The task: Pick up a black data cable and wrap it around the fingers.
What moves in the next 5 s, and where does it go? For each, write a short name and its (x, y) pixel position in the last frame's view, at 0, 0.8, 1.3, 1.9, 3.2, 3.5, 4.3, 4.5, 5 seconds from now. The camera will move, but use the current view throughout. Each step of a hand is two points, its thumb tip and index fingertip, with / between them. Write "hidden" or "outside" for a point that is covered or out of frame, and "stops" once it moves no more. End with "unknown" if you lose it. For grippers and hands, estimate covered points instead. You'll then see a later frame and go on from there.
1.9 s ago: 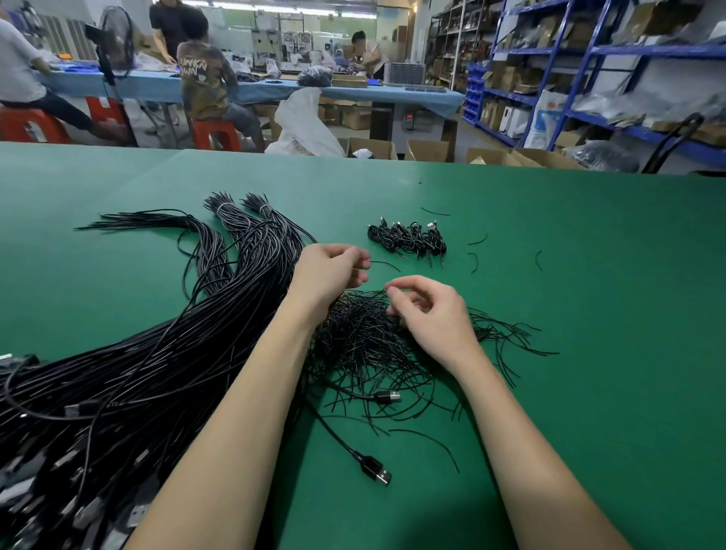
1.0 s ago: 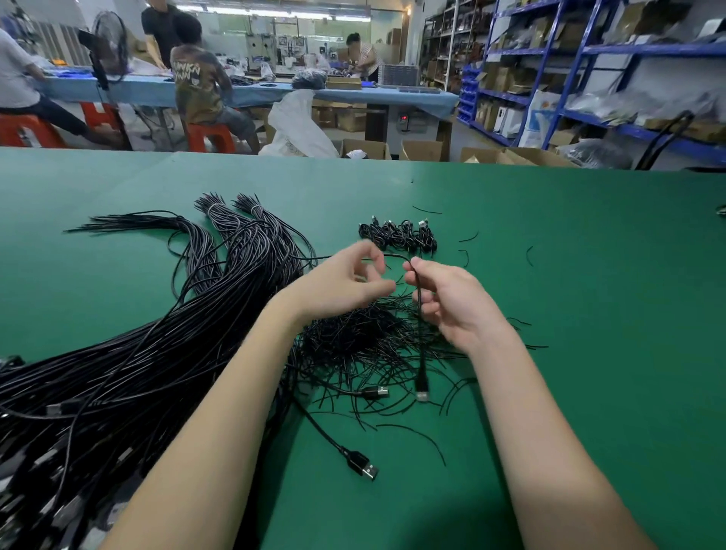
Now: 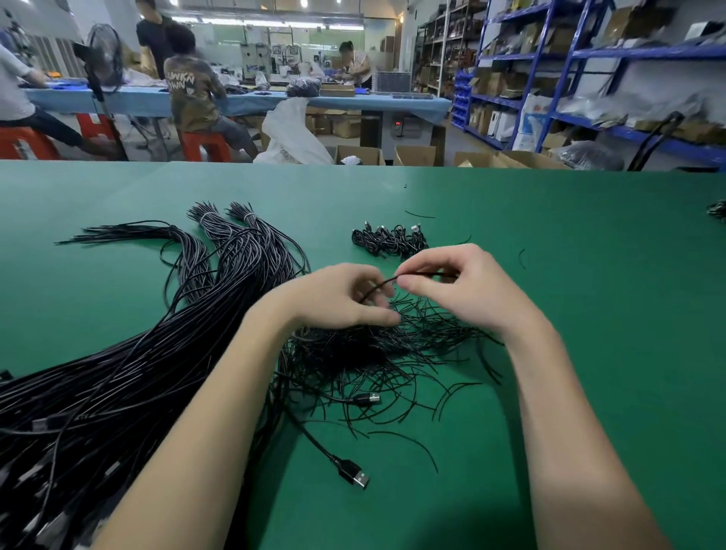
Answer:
black USB data cable: (388, 281) (330, 274) (329, 265) (345, 298) (345, 271) (353, 260) (358, 262) (359, 255) (365, 266)
left hand: (397, 315)/(392, 306) (311, 220)/(356, 223) (314, 189)/(386, 203) (384, 241)/(411, 296) (366, 225)/(390, 241) (349, 201)/(409, 227) (360, 213)/(398, 239) (361, 213)/(392, 224) (386, 244)/(408, 223)
right hand: (397, 280)/(395, 276) (344, 298)/(332, 305) (355, 296)/(370, 331) (387, 239)/(379, 266) (386, 240)/(393, 260) (364, 303)/(365, 328) (392, 252)/(385, 252) (379, 278)/(375, 280) (376, 287)/(380, 303)

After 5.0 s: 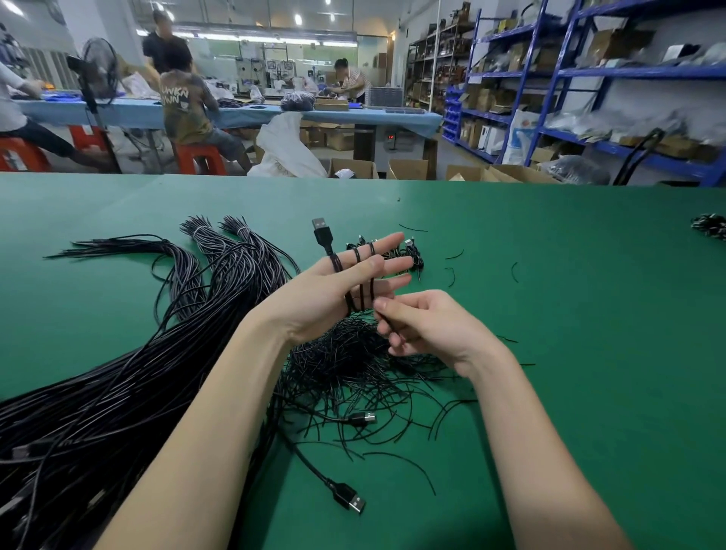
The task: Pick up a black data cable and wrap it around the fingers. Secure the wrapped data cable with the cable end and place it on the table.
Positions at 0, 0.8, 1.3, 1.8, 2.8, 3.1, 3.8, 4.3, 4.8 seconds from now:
black USB data cable: (358, 284) (384, 298) (407, 307) (391, 297) (404, 285) (402, 293) (372, 287) (374, 271) (369, 269)
left hand: (380, 261)/(401, 241) (416, 325)/(414, 336) (405, 284)/(405, 305) (389, 267)/(391, 286) (411, 288)/(421, 302) (407, 303)/(415, 318) (380, 273)/(390, 281) (378, 274)/(390, 285) (354, 278)/(359, 301)
right hand: (370, 304)/(374, 321) (365, 274)/(364, 290) (408, 245)/(413, 287) (400, 275)/(399, 280) (396, 265)/(399, 289) (393, 267)/(401, 304) (375, 315)/(384, 321) (369, 313)/(371, 325) (395, 359)/(404, 350)

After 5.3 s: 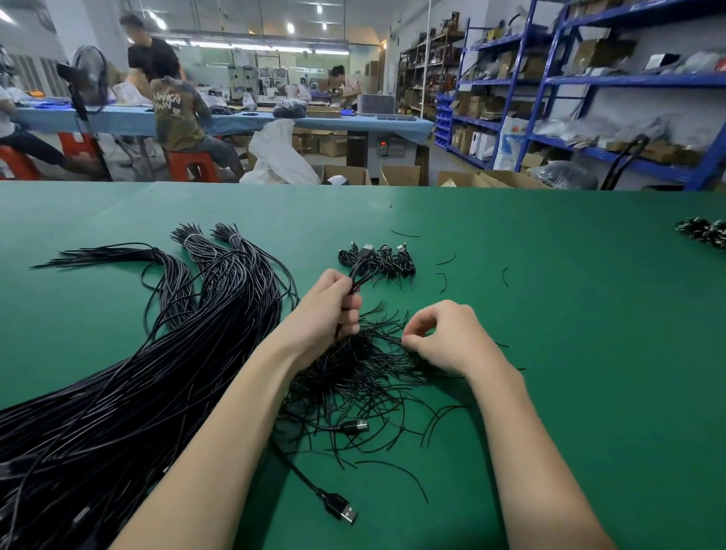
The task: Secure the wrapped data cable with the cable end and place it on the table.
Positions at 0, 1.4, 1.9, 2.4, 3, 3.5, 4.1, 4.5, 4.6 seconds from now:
black USB data cable: (357, 278) (397, 282) (396, 290) (386, 289) (402, 328) (394, 355) (373, 299) (361, 305) (359, 306)
black twist tie: (399, 339) (386, 289) (386, 295) (381, 298) (391, 309) (387, 337) (374, 288) stops
left hand: (347, 280)/(348, 289) (383, 288)/(389, 291) (384, 290)/(389, 298) (380, 288)/(387, 291) (388, 318)/(401, 322) (382, 349)/(388, 347) (375, 296)/(376, 297) stops
right hand: (405, 334)/(401, 340) (386, 296)/(388, 291) (381, 307)/(392, 301) (376, 310)/(373, 312) (391, 339)/(375, 339) (377, 346)/(375, 350) (382, 285)/(381, 291) (378, 294)/(381, 296) (378, 296)/(381, 298)

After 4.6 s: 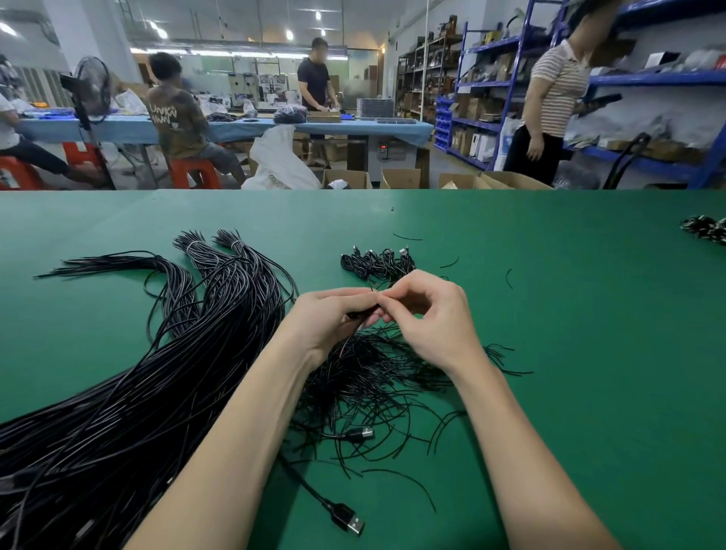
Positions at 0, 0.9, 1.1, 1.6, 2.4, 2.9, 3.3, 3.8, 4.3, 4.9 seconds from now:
black USB data cable: (363, 312) (376, 310) (375, 314) (373, 310) (374, 305) (383, 300) (401, 289) (373, 295) (383, 287) (372, 297)
black twist tie: (375, 293) (384, 295) (387, 297) (384, 298) (374, 303) (387, 287) (399, 302) (377, 287) (387, 288) (376, 287)
left hand: (377, 305)/(377, 300) (380, 295)/(383, 293) (381, 297)/(386, 296) (375, 292)/(381, 291) (374, 303)/(379, 309) (385, 287)/(390, 287) (393, 303)/(392, 290) (377, 277)/(379, 287) (387, 285)/(386, 279) (377, 281)/(378, 284)
right hand: (382, 301)/(385, 304) (383, 300)/(388, 307) (389, 302)/(392, 310) (388, 297)/(389, 304) (374, 300)/(378, 301) (387, 284)/(387, 288) (393, 311)/(389, 306) (379, 292)/(383, 284) (391, 285)/(390, 288) (377, 292)/(381, 286)

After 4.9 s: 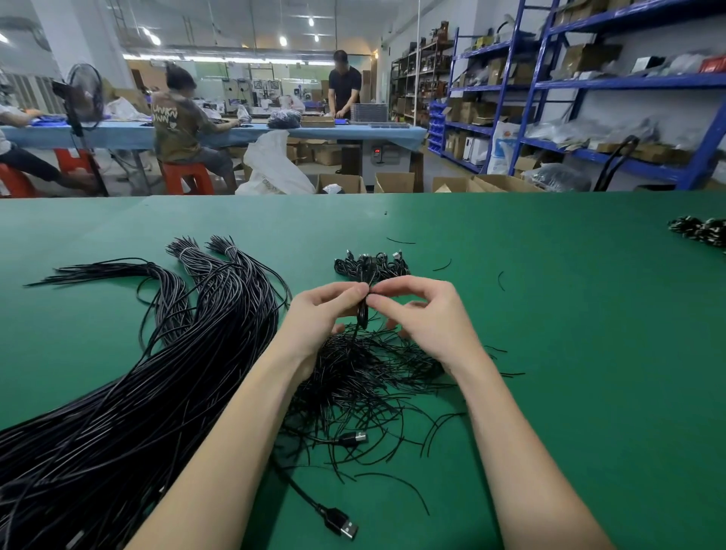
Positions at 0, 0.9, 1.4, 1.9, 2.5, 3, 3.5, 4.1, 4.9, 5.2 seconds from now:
black USB data cable: (364, 302) (362, 303) (370, 317) (386, 285) (398, 310) (371, 310) (371, 297) (363, 304) (374, 298) (358, 296)
black twist tie: (368, 293) (367, 293) (375, 299) (387, 291) (400, 313) (376, 306) (375, 299) (370, 305) (379, 297) (362, 288)
left hand: (368, 287)/(370, 289) (369, 284)/(378, 291) (378, 301)/(389, 305) (384, 288)/(385, 280) (389, 315)/(391, 302) (375, 302)/(380, 313) (377, 297)/(370, 297) (367, 300)/(366, 304) (371, 291)/(370, 294) (360, 290)/(365, 295)
right hand: (369, 297)/(372, 291) (367, 298)/(371, 291) (369, 295)/(386, 306) (393, 275)/(384, 293) (383, 307)/(389, 315) (380, 307)/(380, 304) (374, 298)/(373, 308) (379, 301)/(373, 314) (376, 302)/(384, 310) (368, 283)/(368, 295)

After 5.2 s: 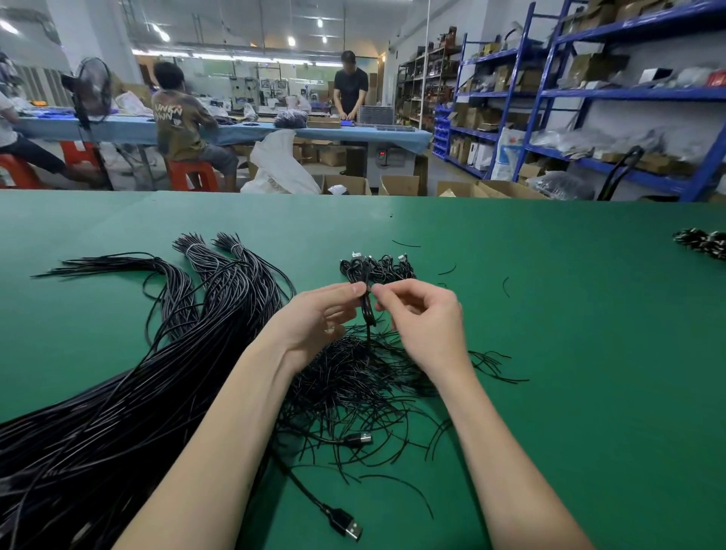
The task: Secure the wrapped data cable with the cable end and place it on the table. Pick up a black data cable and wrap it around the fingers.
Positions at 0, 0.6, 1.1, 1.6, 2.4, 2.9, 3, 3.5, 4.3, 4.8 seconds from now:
black USB data cable: (366, 297) (361, 298) (356, 275) (354, 267) (345, 273) stops
banded bundle of long black cables: (222, 350) (222, 350) (222, 350) (222, 350) (222, 350) (222, 350) (222, 350) (222, 350) (211, 363) (276, 369)
left hand: (369, 292)/(373, 297) (360, 287)/(353, 287) (353, 268)/(347, 266) (348, 282)/(342, 262) (362, 319)/(364, 319) (301, 317)/(273, 326) (300, 318)/(273, 327) (295, 317)/(275, 324) (278, 301)/(287, 304) (331, 290)/(347, 300)
right hand: (376, 285)/(376, 297) (401, 303)/(386, 309) (391, 332)/(387, 349) (387, 334)/(386, 355) (390, 322)/(383, 326) (379, 331)/(369, 339) (379, 333)/(369, 340) (372, 334)/(364, 343) (369, 329)/(360, 338) (316, 329)/(312, 311)

